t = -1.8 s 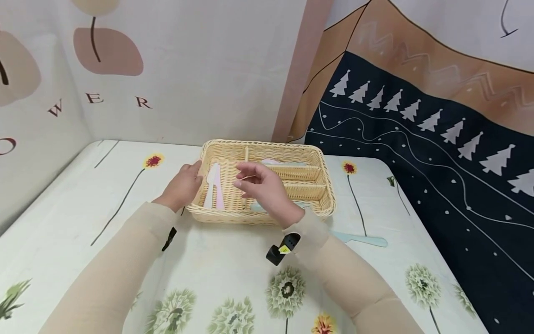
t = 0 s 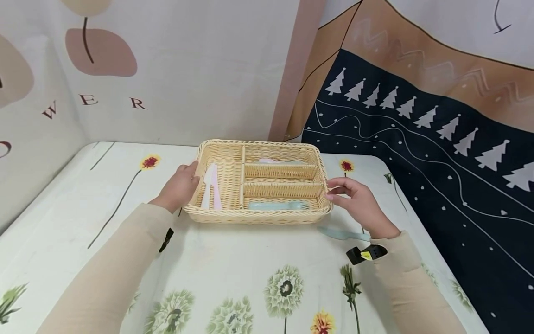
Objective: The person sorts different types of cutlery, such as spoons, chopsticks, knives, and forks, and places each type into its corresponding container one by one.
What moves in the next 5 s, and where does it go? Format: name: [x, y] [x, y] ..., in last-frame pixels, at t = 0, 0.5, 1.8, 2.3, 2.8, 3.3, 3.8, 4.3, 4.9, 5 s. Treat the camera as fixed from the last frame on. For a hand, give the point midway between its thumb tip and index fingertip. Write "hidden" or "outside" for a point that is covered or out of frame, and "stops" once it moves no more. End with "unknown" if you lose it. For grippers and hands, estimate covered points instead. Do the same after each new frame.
light blue plastic knife: [350, 236] [350, 236] [350, 234] [349, 234] [349, 234] [350, 236] [342, 237] [333, 237] [303, 218] [299, 215]
right hand: [320, 190] [329, 203] [342, 233] [342, 236] [342, 238] [342, 239] [334, 238] [325, 238] [298, 220] [294, 217]

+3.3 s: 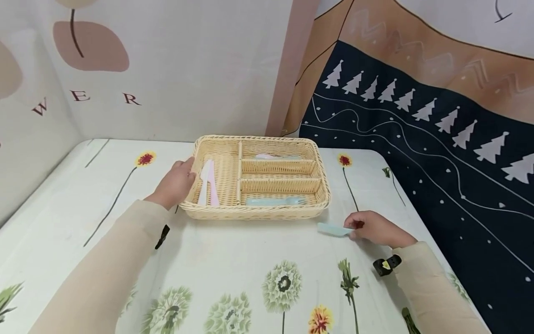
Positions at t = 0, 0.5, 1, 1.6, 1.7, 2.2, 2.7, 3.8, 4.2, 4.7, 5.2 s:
light blue plastic knife: [349, 232] [340, 233] [331, 233] [301, 214] [297, 212] [283, 191] [268, 177] [236, 160] [223, 161] [210, 166] [209, 170]
right hand: [341, 234] [332, 234] [324, 234] [295, 217] [292, 214] [275, 193] [260, 178] [227, 157] [215, 158] [202, 162] [201, 165]

